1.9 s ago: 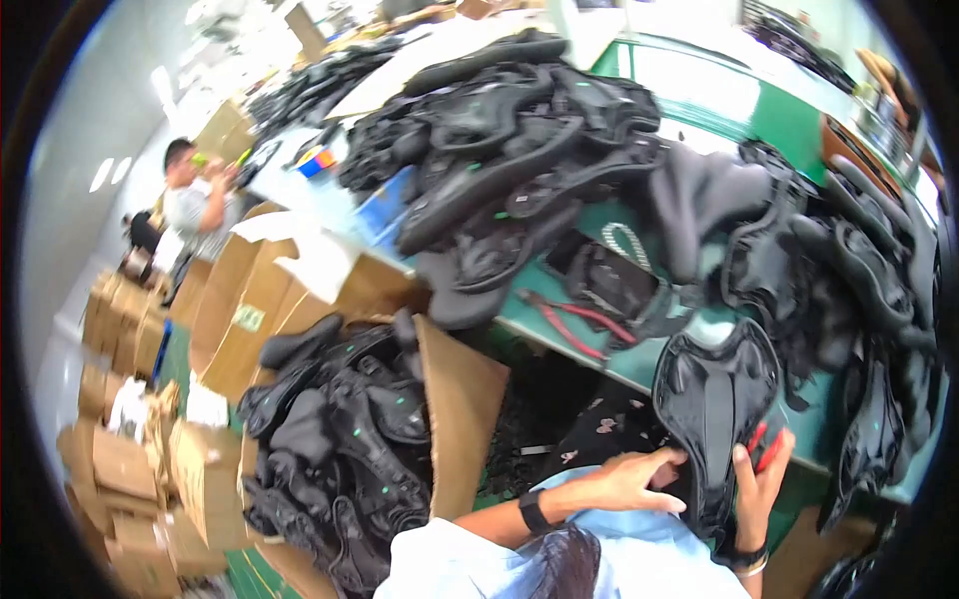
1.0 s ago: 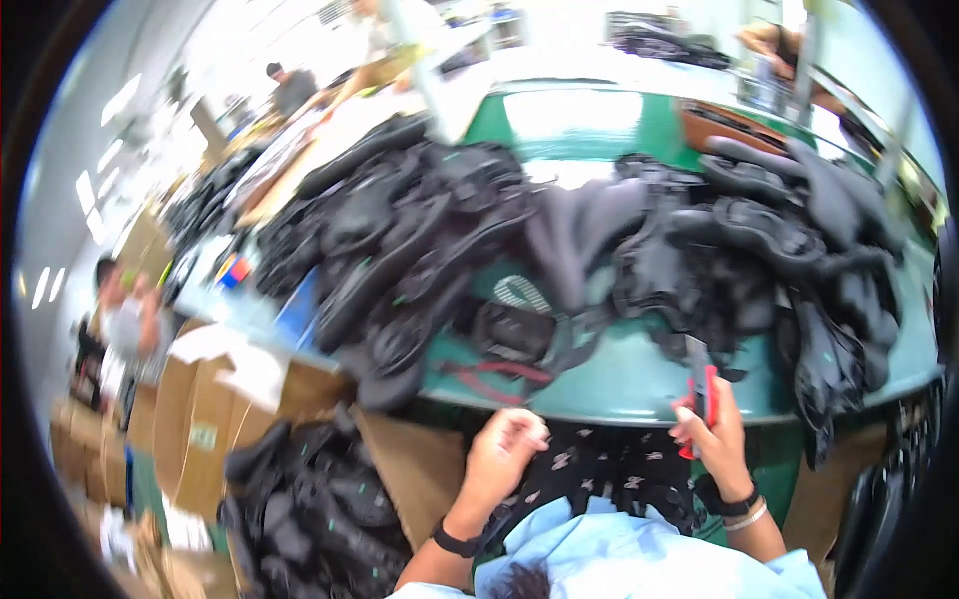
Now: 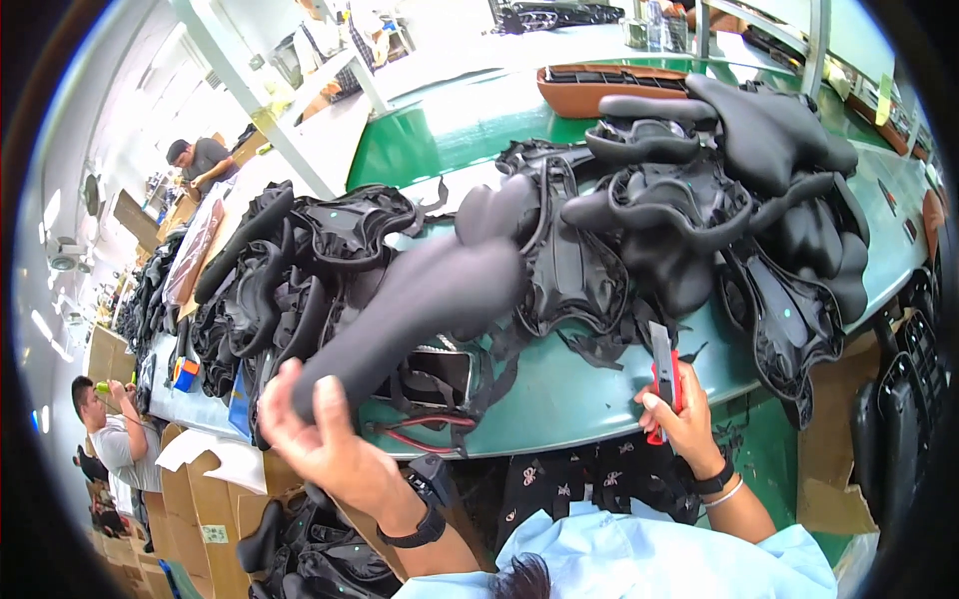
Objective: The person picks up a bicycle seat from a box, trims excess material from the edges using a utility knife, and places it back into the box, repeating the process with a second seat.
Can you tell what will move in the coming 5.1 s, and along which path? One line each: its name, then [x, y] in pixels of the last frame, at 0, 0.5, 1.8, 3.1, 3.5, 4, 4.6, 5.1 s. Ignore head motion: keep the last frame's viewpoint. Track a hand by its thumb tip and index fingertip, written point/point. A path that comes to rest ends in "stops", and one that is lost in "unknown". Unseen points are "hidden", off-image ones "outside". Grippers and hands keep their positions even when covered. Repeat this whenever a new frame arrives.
red utility knife: [664, 383] [693, 383] [600, 387] [674, 421] [647, 450] [629, 444] [704, 400] [649, 430]
black bicycle seat: [420, 307] [608, 415] [546, 400] [550, 406] [546, 400] [542, 394] [558, 402] [577, 389]
left hand: [324, 386]/[281, 374] [728, 486]/[750, 471] [564, 393]/[558, 392] [576, 451]/[575, 460] [565, 450]/[566, 435] [569, 435]/[561, 429] [589, 440]/[584, 430] [604, 389]/[598, 389]
right hand: [649, 397]/[654, 371] [685, 405]/[681, 385] [617, 413]/[593, 363] [667, 456]/[659, 405] [659, 476]/[631, 440] [664, 459]/[606, 445] [715, 422]/[697, 380] [648, 430]/[658, 380]

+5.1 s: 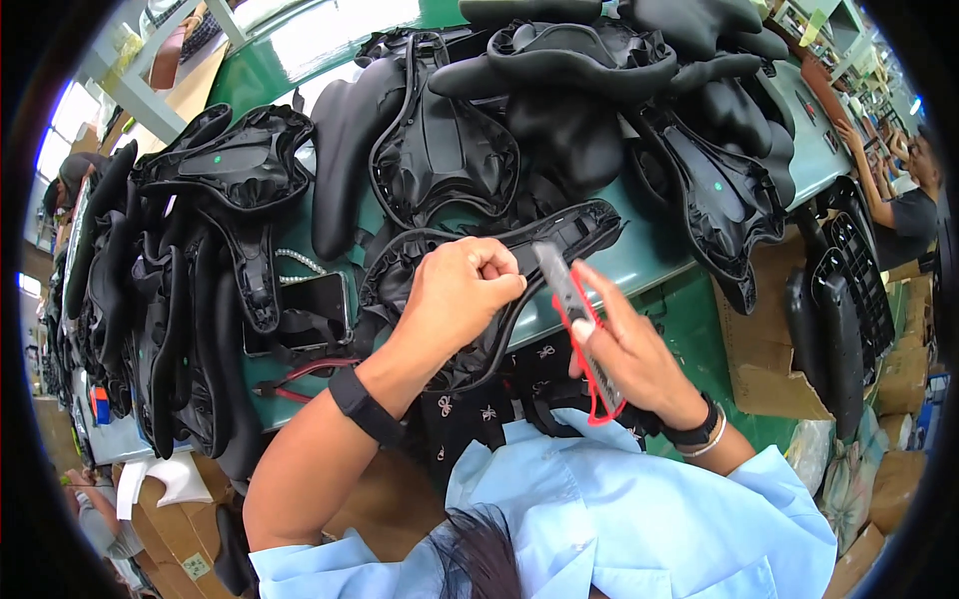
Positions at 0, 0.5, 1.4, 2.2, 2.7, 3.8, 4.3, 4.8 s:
red utility knife: [578, 329] [520, 429] [560, 283] [585, 300] [528, 221] [628, 336] [607, 347] [656, 313]
black bicycle seat: [479, 292] [479, 298] [454, 352] [441, 342] [466, 343] [489, 338] [506, 337] [522, 330]
left hand: [513, 287]/[504, 288] [474, 234]/[473, 240] [409, 308]/[396, 288] [409, 298]/[391, 280] [430, 314]/[388, 298] [436, 282]/[437, 302] [505, 271]/[504, 289] [538, 291]/[499, 249]
right hand: [577, 330]/[578, 268] [522, 431]/[523, 357] [563, 323]/[552, 262] [593, 333]/[567, 282] [544, 271]/[517, 187] [634, 366]/[607, 318] [619, 383]/[612, 321] [607, 349]/[635, 304]

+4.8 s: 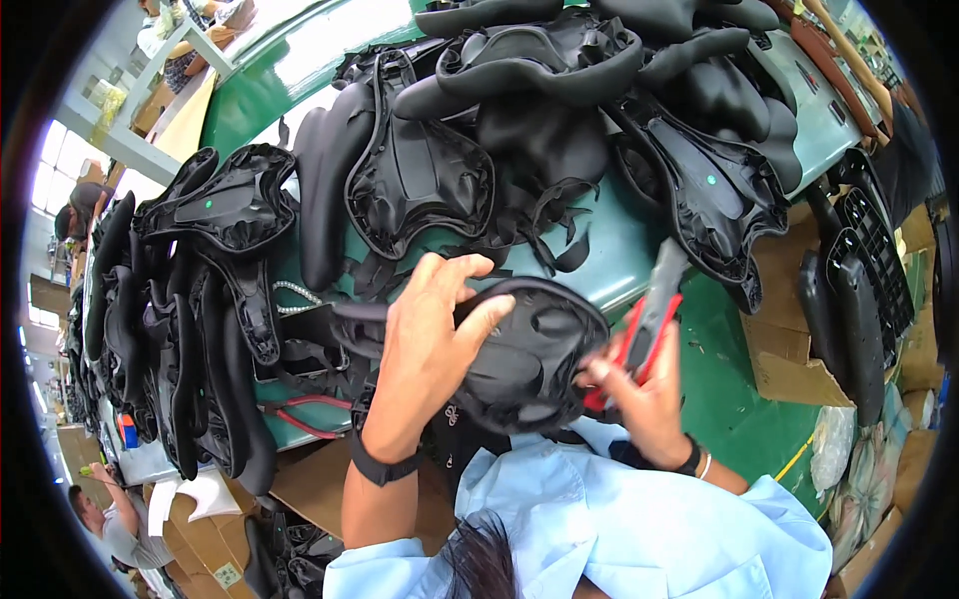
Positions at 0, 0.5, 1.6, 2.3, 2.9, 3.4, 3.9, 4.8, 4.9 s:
red utility knife: [644, 326] [688, 262] [551, 336] [508, 349] [453, 304] [552, 288] [469, 236] [582, 312] [583, 323]
black bicycle seat: [502, 356] [500, 314] [412, 383] [417, 387] [427, 397] [429, 401] [464, 357] stops
left hand: [513, 318]/[473, 277] [522, 314]/[468, 277] [399, 405]/[367, 375] [411, 409]/[375, 377] [423, 418]/[373, 385] [427, 427]/[394, 396] [503, 412]/[499, 434] [441, 277]/[430, 301] [430, 277]/[423, 300]
right hand: [593, 367]/[622, 317] [657, 268]/[673, 230] [563, 362]/[542, 303] [530, 386]/[510, 322] [484, 334]/[455, 269] [530, 360]/[508, 308] [481, 274]/[476, 236] [586, 350]/[535, 286] [589, 361]/[542, 296]

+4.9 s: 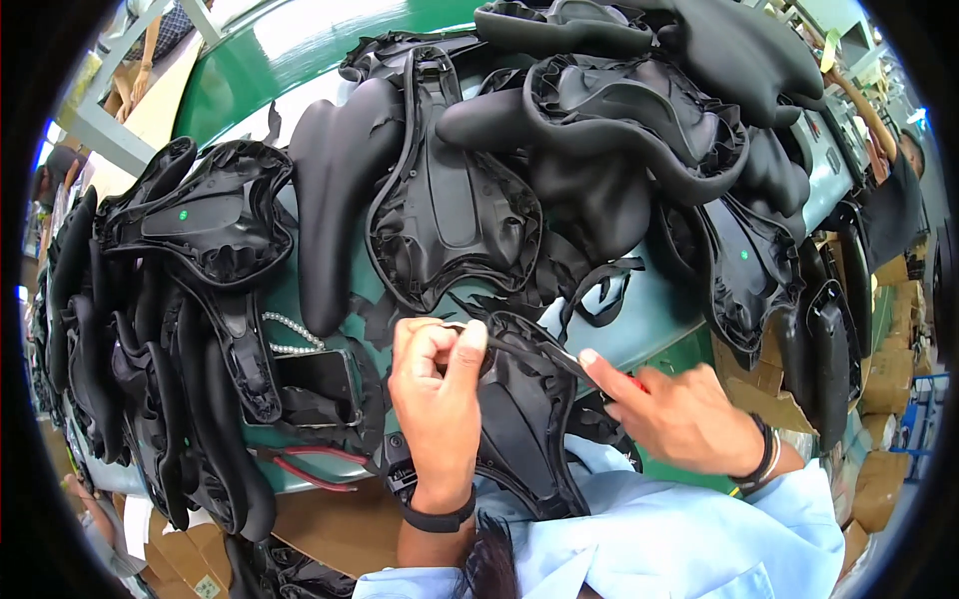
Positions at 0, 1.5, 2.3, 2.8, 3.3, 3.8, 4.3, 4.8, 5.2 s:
red utility knife: [626, 383] [570, 451] [571, 318] [584, 321] [596, 327] [632, 368] [620, 371] [587, 388] [616, 443]
black bicycle seat: [512, 412] [414, 464] hidden hidden hidden hidden hidden hidden hidden
black bicycle seat with green sticker: [208, 217] [208, 217] [208, 217] [216, 207] [332, 218] [515, 388] [503, 381] [489, 372] [492, 370]
left hand: [478, 328]/[466, 351] [466, 507]/[446, 474] [459, 450]/[440, 437] [206, 209]/[172, 249] [264, 237]/[247, 195] [527, 353]/[525, 339] [519, 364]/[507, 366] [517, 386]/[508, 388] [513, 400]/[502, 403]
right hand: [624, 415]/[593, 356] [545, 475]/[540, 428] [556, 346]/[558, 306] [568, 348]/[568, 315] [586, 352]/[586, 318] [614, 402]/[619, 357] [615, 397]/[624, 345] [608, 415]/[584, 363] [630, 469]/[620, 422]

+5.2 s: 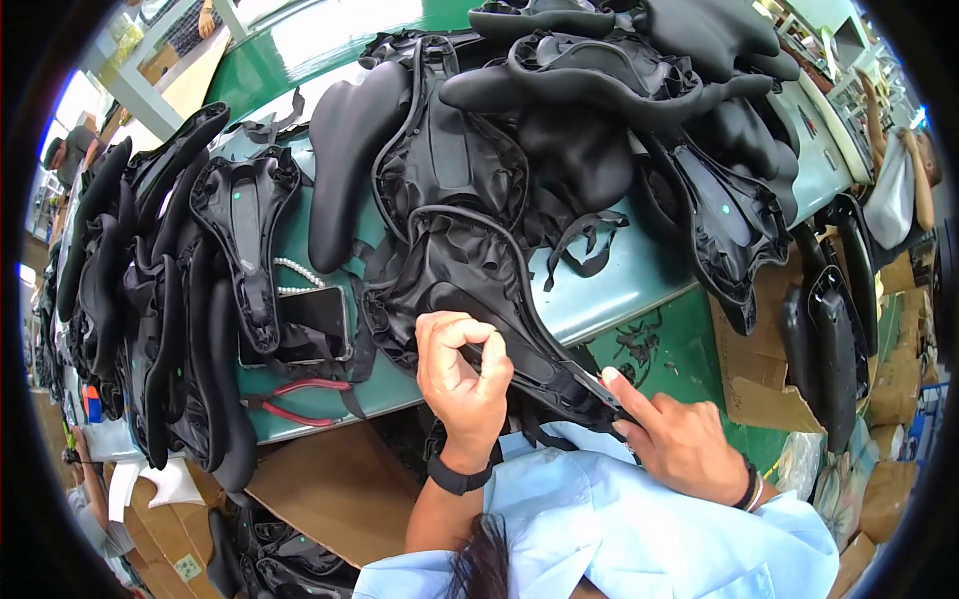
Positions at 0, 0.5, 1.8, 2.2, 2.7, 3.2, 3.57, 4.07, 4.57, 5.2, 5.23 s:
red utility knife: [605, 397] [618, 394] [635, 333] [552, 416] [543, 382] [528, 281] [565, 335] [583, 376] [494, 319] [542, 275] [559, 274]
black bicycle seat with green sticker: [479, 311] [475, 318] [477, 321] [481, 323] [480, 340] [465, 359] [441, 365] [443, 374] [449, 386] [466, 363] [466, 362]
left hand: [498, 339]/[486, 336] [493, 359]/[479, 364] [515, 353]/[507, 345] [523, 333]/[512, 329] [393, 308]/[367, 274] [417, 329]/[401, 299] [399, 325]/[387, 294] [396, 345]/[385, 314] [413, 373]/[381, 336] [522, 326]/[507, 328] [520, 328]/[506, 334]
right hand: [622, 430]/[607, 370] [619, 419]/[618, 363] [652, 357]/[623, 315] [552, 424]/[553, 358] [528, 405]/[534, 377] [525, 325]/[514, 275] [584, 352]/[538, 326] [591, 410]/[556, 364] [523, 352]/[495, 280] [554, 319]/[541, 241] [570, 320]/[560, 239]

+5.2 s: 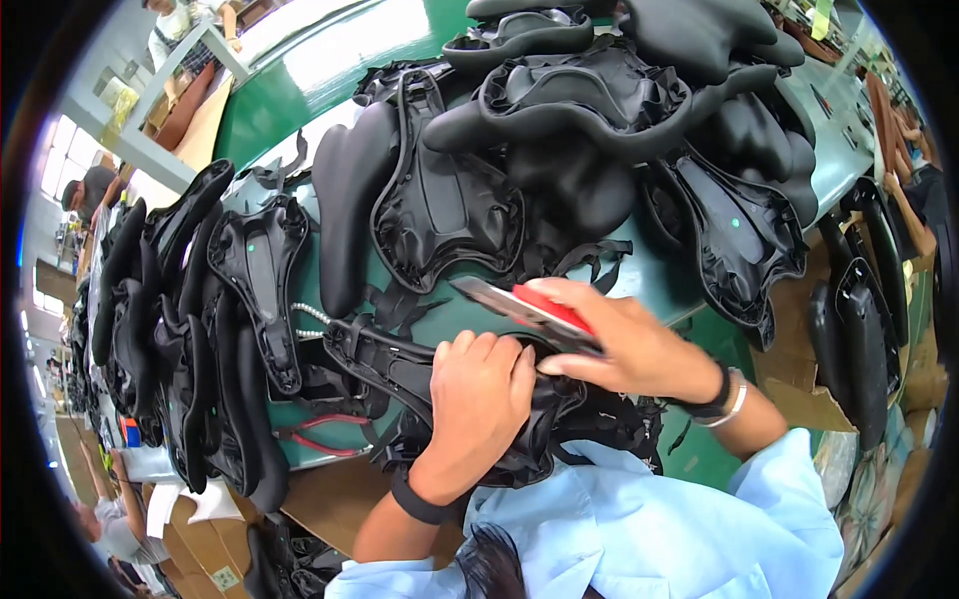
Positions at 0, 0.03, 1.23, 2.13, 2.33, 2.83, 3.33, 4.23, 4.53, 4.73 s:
red utility knife: [539, 313] [556, 311] [588, 393] [595, 362] [572, 353] [585, 441] [496, 411] [512, 317] [569, 387] [608, 349]
black bicycle seat with green sticker: [472, 397] [471, 397] [483, 390] [443, 411] [446, 408] [463, 428] [445, 404] [506, 387] [490, 391] [495, 393]
left hand: [528, 358]/[513, 360] [526, 360]/[512, 366] [486, 295]/[478, 326] [425, 422]/[404, 391] [429, 417]/[407, 384] [456, 444]/[410, 413] [418, 425]/[409, 398] [459, 323]/[456, 336] [333, 323]/[354, 333] [326, 365]/[340, 359]
right hand: [556, 354]/[535, 280] [571, 355]/[553, 278] [591, 423]/[594, 356] [602, 381]/[586, 338] [589, 381]/[557, 342] [592, 463]/[590, 395] [514, 441]/[493, 394] [556, 353]/[521, 302] [593, 426]/[582, 371] [590, 398]/[598, 337]

